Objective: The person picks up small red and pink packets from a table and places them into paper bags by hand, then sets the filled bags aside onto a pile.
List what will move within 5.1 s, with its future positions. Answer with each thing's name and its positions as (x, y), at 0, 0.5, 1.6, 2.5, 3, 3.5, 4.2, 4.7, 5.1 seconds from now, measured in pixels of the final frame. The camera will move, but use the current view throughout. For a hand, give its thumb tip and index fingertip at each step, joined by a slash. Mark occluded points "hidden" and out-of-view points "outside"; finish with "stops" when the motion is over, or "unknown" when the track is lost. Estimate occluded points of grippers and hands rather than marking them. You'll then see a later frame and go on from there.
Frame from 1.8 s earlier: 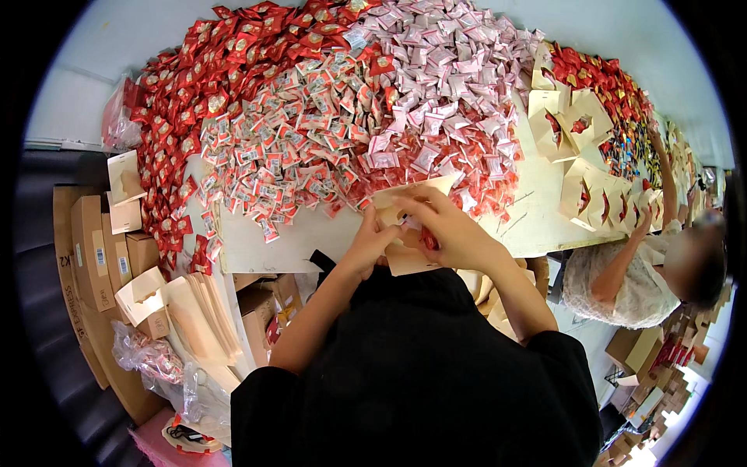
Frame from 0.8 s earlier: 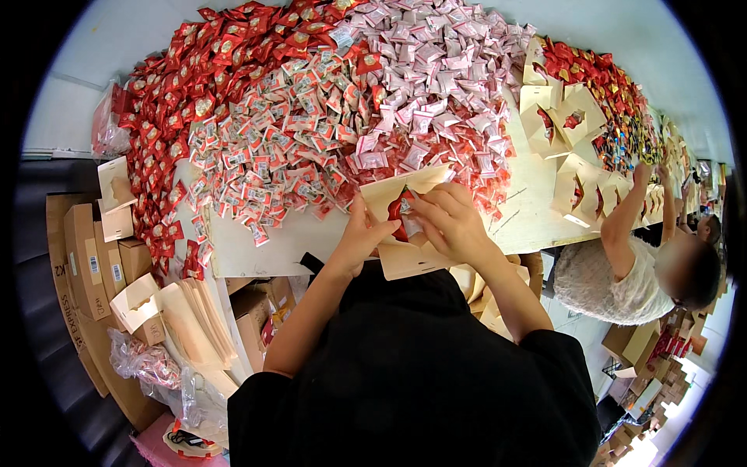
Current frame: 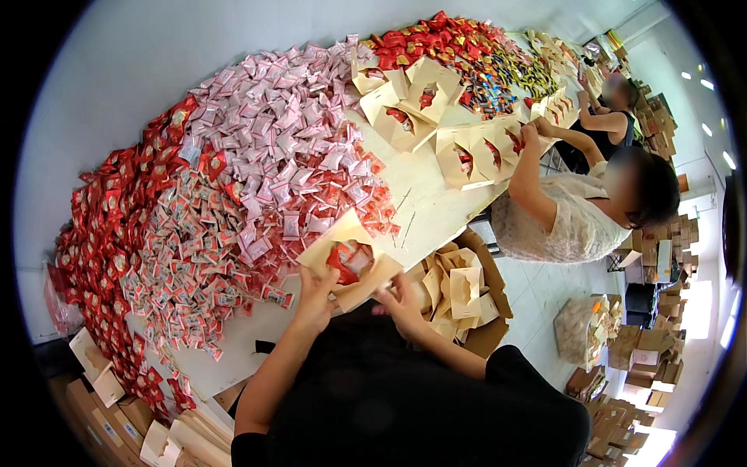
cream paper gift bag: (349, 262) (430, 183) (446, 169) stops
cream paper gift bag: (160, 445) (160, 445) (175, 448) (149, 452) (145, 438) (144, 363) (160, 382) (215, 334) (227, 351)
handful of red and pink candy packets: (349, 262) (433, 184) hidden hidden hidden (450, 166) stops
handful of red and pink candy packets: hidden hidden hidden (139, 316) (142, 315) (284, 296) (293, 131) (329, 297) (282, 268)
left hand: (344, 275)/(327, 257) (330, 292)/(318, 268) (173, 439)/(181, 438) (172, 461)/(171, 451) (165, 452)/(161, 438) (162, 377)/(171, 368) (172, 402)/(180, 390) (222, 344)/(211, 335) (236, 355)/(226, 348)
right hand: (382, 285)/(393, 266) (448, 211)/(443, 210) (274, 261)/(273, 257) (145, 321)/(134, 316) (146, 328)/(138, 315) (271, 278)/(269, 262) (281, 144)/(277, 129) (320, 304)/(322, 298) (279, 275)/(281, 264)

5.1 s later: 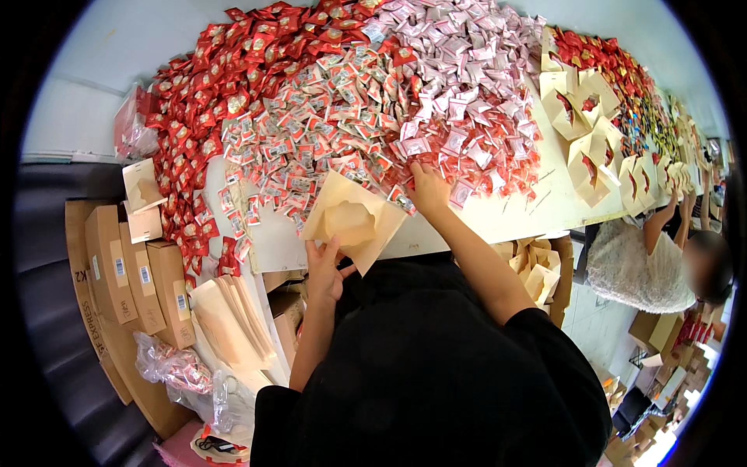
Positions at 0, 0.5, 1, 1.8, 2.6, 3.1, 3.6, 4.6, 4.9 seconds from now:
cream paper gift bag: (351, 222) (377, 213) (378, 216) (392, 223) (385, 202) (520, 213) (593, 166) stops
handful of red and pink candy packets: (417, 177) (429, 201) (393, 218) (395, 221) (384, 198) (522, 214) hidden hidden hidden
left hand: (337, 236)/(323, 227) (363, 217)/(351, 206) (372, 206)/(363, 195) (388, 224)/(376, 198) (363, 212)/(352, 199) (450, 234)/(444, 206) (260, 264)/(261, 249) (159, 253)/(160, 253) (155, 197)/(156, 210)
right hand: (410, 183)/(418, 174) (416, 204)/(415, 192) (390, 224)/(380, 190) (412, 226)/(405, 216) (457, 233)/(468, 206) (517, 244)/(511, 241) (599, 171)/(605, 167) (449, 158)/(449, 159) (436, 211)/(440, 207)

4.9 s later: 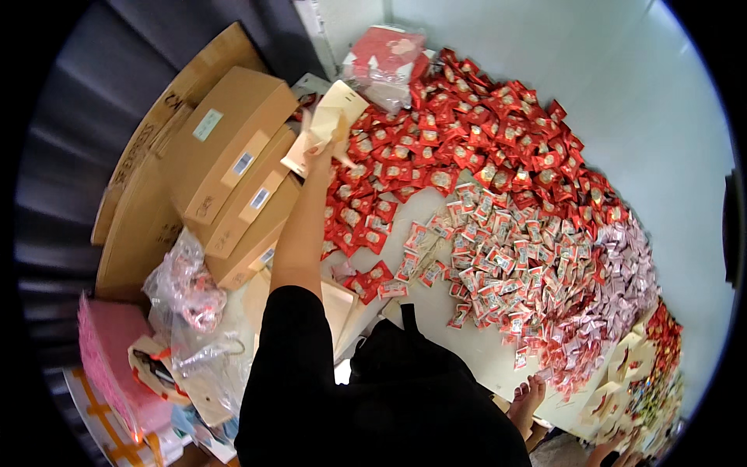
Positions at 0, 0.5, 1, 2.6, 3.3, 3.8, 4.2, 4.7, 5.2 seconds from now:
cream paper gift bag: (333, 119) (344, 179) (334, 223) (475, 313) (486, 352) (511, 357) (517, 358) (562, 371) (565, 367)
handful of red and pink candy packets: hidden hidden (442, 199) (608, 307) (613, 346) (585, 366) (590, 354) (588, 375) (563, 364)
left hand: (333, 141)/(315, 148) (317, 230)/(319, 222) (306, 273)/(310, 260) (461, 329)/(453, 277) (467, 359)/(463, 329) (496, 363)/(494, 319) (503, 361)/(497, 323) (548, 376)/(551, 343) (545, 368)/(547, 331)
right hand: (532, 378)/(536, 378) (477, 278)/(480, 273) (441, 213)/(442, 191) (596, 302)/(603, 296) (605, 341)/(616, 334) (578, 366)/(594, 359) (585, 351)/(593, 350) (579, 383)/(580, 366) (556, 379)/(573, 358)

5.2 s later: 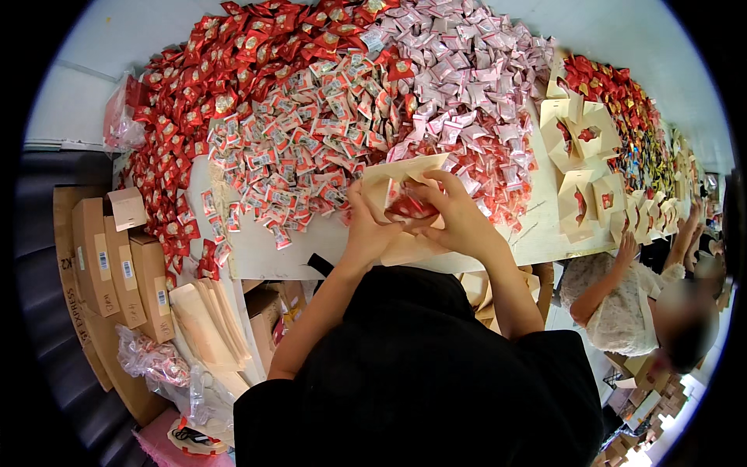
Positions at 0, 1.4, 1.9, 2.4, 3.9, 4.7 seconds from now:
cream paper gift bag: (409, 207) (430, 222) (429, 216) (515, 190) hidden (574, 209)
handful of red and pink candy packets: (410, 204) (513, 240) (492, 229) (536, 198) hidden hidden
left hand: (403, 222)/(367, 180) (388, 230)/(382, 186) (394, 225)/(369, 187) (396, 229)/(387, 195) (215, 315)/(213, 308) (141, 210)/(142, 212)
right hand: (423, 227)/(416, 188) (402, 239)/(399, 228) (430, 244)/(444, 223) (512, 236)/(514, 229) (383, 193)/(384, 176) (348, 236)/(353, 219)

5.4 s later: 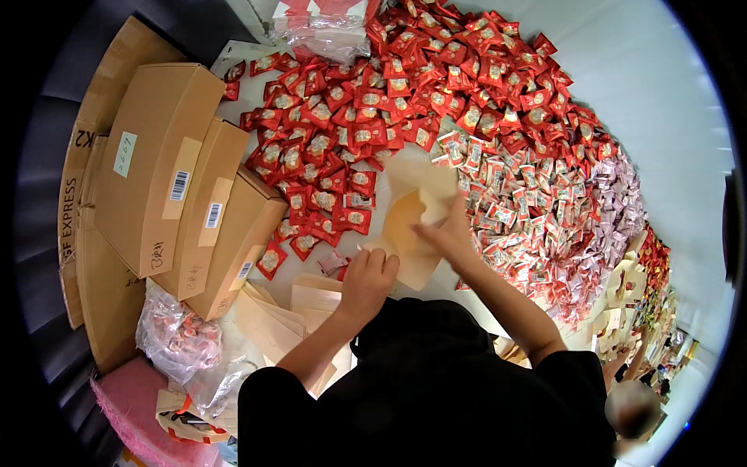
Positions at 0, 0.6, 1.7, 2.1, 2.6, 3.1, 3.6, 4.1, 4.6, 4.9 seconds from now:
cream paper gift bag: (411, 222) (378, 263) (370, 239) (376, 253) (402, 273) (429, 307) (433, 309) (387, 237) (379, 244) (422, 254)
handful of red and pink candy packets: hidden hidden hidden (427, 142) (461, 199) (419, 244) (471, 268) (523, 275) (576, 284) (576, 292)
left hand: (382, 266)/(387, 260) (373, 262)/(348, 236) (353, 233)/(349, 214) (356, 247)/(351, 225) (381, 260)/(370, 229) (410, 292)/(408, 261) (398, 308)/(406, 269) (358, 253)/(361, 232) (349, 261)/(363, 253) (397, 264)/(408, 258)
right hand: (421, 219)/(444, 187) (403, 217)/(399, 194) (421, 154)/(425, 128) (418, 173)/(420, 142) (451, 208)/(451, 180) (408, 262)/(406, 228) (463, 263)/(468, 249) (520, 268)/(521, 259) (590, 277)/(585, 259) (581, 289)/(582, 272)

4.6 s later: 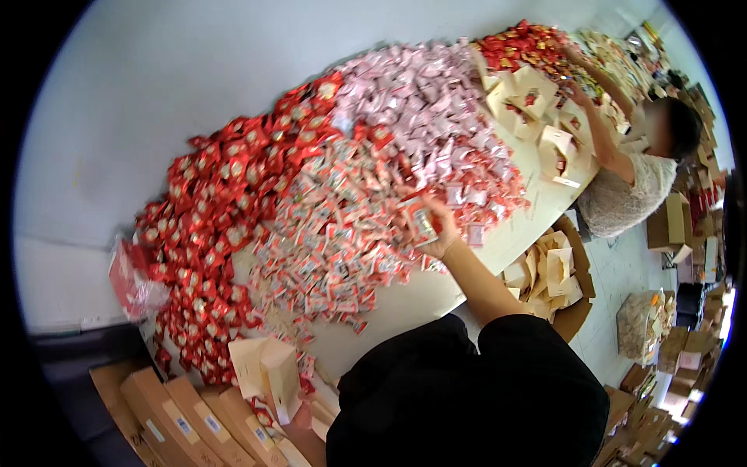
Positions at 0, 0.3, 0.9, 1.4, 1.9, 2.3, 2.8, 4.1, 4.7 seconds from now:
cream paper gift bag: (266, 374) (291, 353) (325, 340) (347, 329) (359, 327) (361, 327) (363, 324) (449, 265) (475, 256)
handful of red and pink candy packets: (418, 221) (437, 219) (466, 159) (467, 153) (466, 142) (416, 117) (463, 134) (510, 196) (479, 258)
left hand: (270, 393)/(277, 380) (293, 369)/(301, 356) (325, 361)/(330, 347) (348, 350)/(348, 340) (361, 342)/(348, 338) (364, 344)/(351, 341) (374, 344)/(353, 335) (441, 278)/(416, 260) (467, 263)/(448, 242)
right hand: (421, 197)/(398, 195) (433, 213)/(422, 196) (460, 160)/(457, 147) (461, 156)/(459, 141) (471, 128)/(459, 122) (408, 126)/(417, 110) (451, 140)/(457, 127) (500, 202)/(499, 190) (485, 265)/(470, 253)

